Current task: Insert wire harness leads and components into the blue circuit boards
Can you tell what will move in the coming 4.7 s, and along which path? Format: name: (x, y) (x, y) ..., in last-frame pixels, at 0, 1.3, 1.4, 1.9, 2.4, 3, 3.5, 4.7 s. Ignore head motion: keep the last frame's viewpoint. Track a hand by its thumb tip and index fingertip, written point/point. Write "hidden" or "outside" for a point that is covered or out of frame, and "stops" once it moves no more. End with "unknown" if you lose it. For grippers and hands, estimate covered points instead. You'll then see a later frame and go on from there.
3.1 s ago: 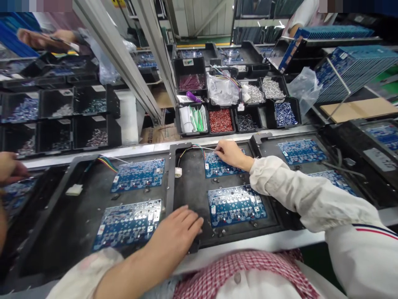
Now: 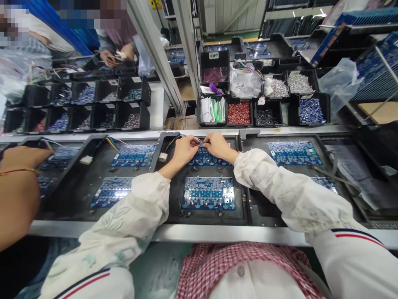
black tray with two blue circuit boards: (292, 176) (292, 176) (292, 176) (292, 176) (292, 176) (292, 176) (293, 179) (262, 178)
left hand: (198, 145)/(200, 144) (185, 172)/(191, 173) (191, 175)/(196, 175) (197, 180)/(198, 178) (196, 182)/(199, 181) (192, 217)/(197, 211) (276, 234)/(268, 219) (321, 110)/(313, 106)
right hand: (203, 145)/(203, 145) (200, 169)/(203, 168) (200, 182)/(203, 182) (201, 180)/(203, 182) (201, 183)/(202, 182) (201, 184)/(203, 183) (247, 167)/(247, 150) (306, 174)/(309, 163)

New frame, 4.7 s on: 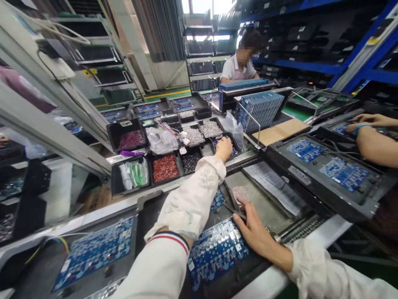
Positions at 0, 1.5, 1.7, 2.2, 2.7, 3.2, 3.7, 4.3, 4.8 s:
black tray with two blue circuit boards: (198, 241) (189, 248) stops
handful of small blue capacitors: (225, 147) (164, 254) (161, 260) (166, 262) (165, 260) (176, 253) (181, 248) (185, 247) (181, 254)
left hand: (233, 145)/(229, 142) (177, 234)/(181, 238) (172, 241)/(175, 244) (174, 242)/(177, 240) (176, 239)/(178, 242) (185, 235)/(189, 237) (190, 239)/(191, 235) (195, 237)/(196, 241) (195, 246)/(191, 248)
right hand: (237, 214)/(237, 198) (175, 231)/(180, 231) (174, 241)/(175, 240) (186, 213)/(189, 215) (187, 216)/(190, 215) (189, 219)/(192, 220) (203, 209)/(198, 213) (196, 224)/(193, 222) (212, 203)/(213, 203)

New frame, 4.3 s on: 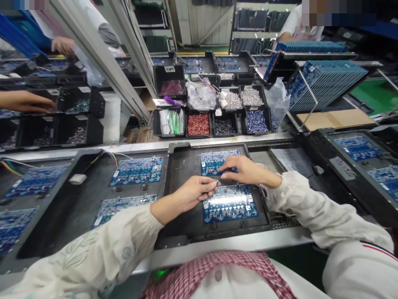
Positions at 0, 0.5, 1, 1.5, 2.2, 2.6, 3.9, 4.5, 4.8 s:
handful of small blue capacitors: (210, 188) (207, 191) (204, 204) (195, 216) (206, 216) (209, 214) hidden hidden hidden
left hand: (221, 184)/(219, 187) (220, 189)/(214, 190) (217, 197)/(213, 203) (204, 209)/(203, 211) (217, 213)/(213, 223) (219, 216)/(217, 214) (252, 146)/(252, 154) (189, 79)/(191, 79) (179, 86)/(176, 89)
right hand: (220, 176)/(217, 174) (234, 166)/(234, 167) (223, 186)/(223, 181) (217, 211)/(223, 212) (216, 216)/(220, 213) (231, 209)/(234, 210) (242, 212)/(242, 209) (240, 186)/(236, 186) (241, 180)/(238, 180)

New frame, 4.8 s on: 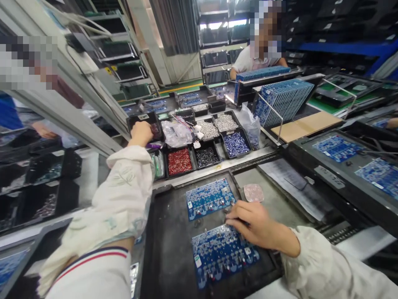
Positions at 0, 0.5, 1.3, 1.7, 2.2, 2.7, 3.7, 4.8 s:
multicolored wire harness with white connector: hidden (182, 123) (174, 117) (174, 196) (156, 198) (155, 195) (158, 188) (160, 188)
left hand: (156, 130)/(152, 133) (171, 128)/(174, 130) (168, 119)/(171, 116) (185, 202)/(179, 196) (162, 201)/(159, 196) (158, 197)/(154, 196) (163, 188)/(159, 187) (164, 188)/(160, 187)
right hand: (231, 223)/(229, 222) (238, 210)/(235, 209) (243, 201)/(241, 203) (187, 211)/(193, 213) (194, 210)/(195, 212) (190, 197)/(189, 197) (182, 202)/(184, 204) (185, 208)/(191, 208)

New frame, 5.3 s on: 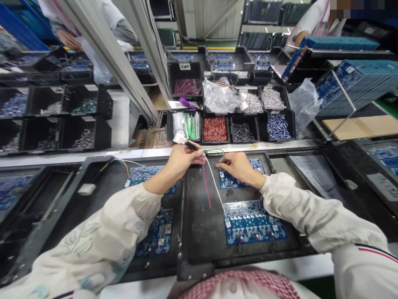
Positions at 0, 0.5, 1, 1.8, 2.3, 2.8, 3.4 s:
right hand: (216, 166)/(218, 166) (219, 174)/(222, 174) (231, 160)/(232, 161) (218, 180)/(222, 184) (219, 167)/(221, 167) (219, 167)/(222, 168) (220, 172)/(224, 173)

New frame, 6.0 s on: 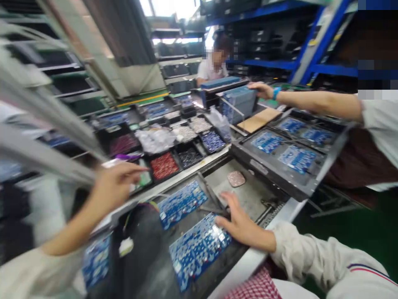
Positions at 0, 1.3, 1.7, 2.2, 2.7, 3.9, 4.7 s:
right hand: (214, 216)/(215, 194) (172, 199)/(172, 198) (173, 198)/(172, 198) (175, 199)/(174, 199) (176, 224)/(180, 223) (189, 238)/(190, 238) (193, 239)/(193, 238)

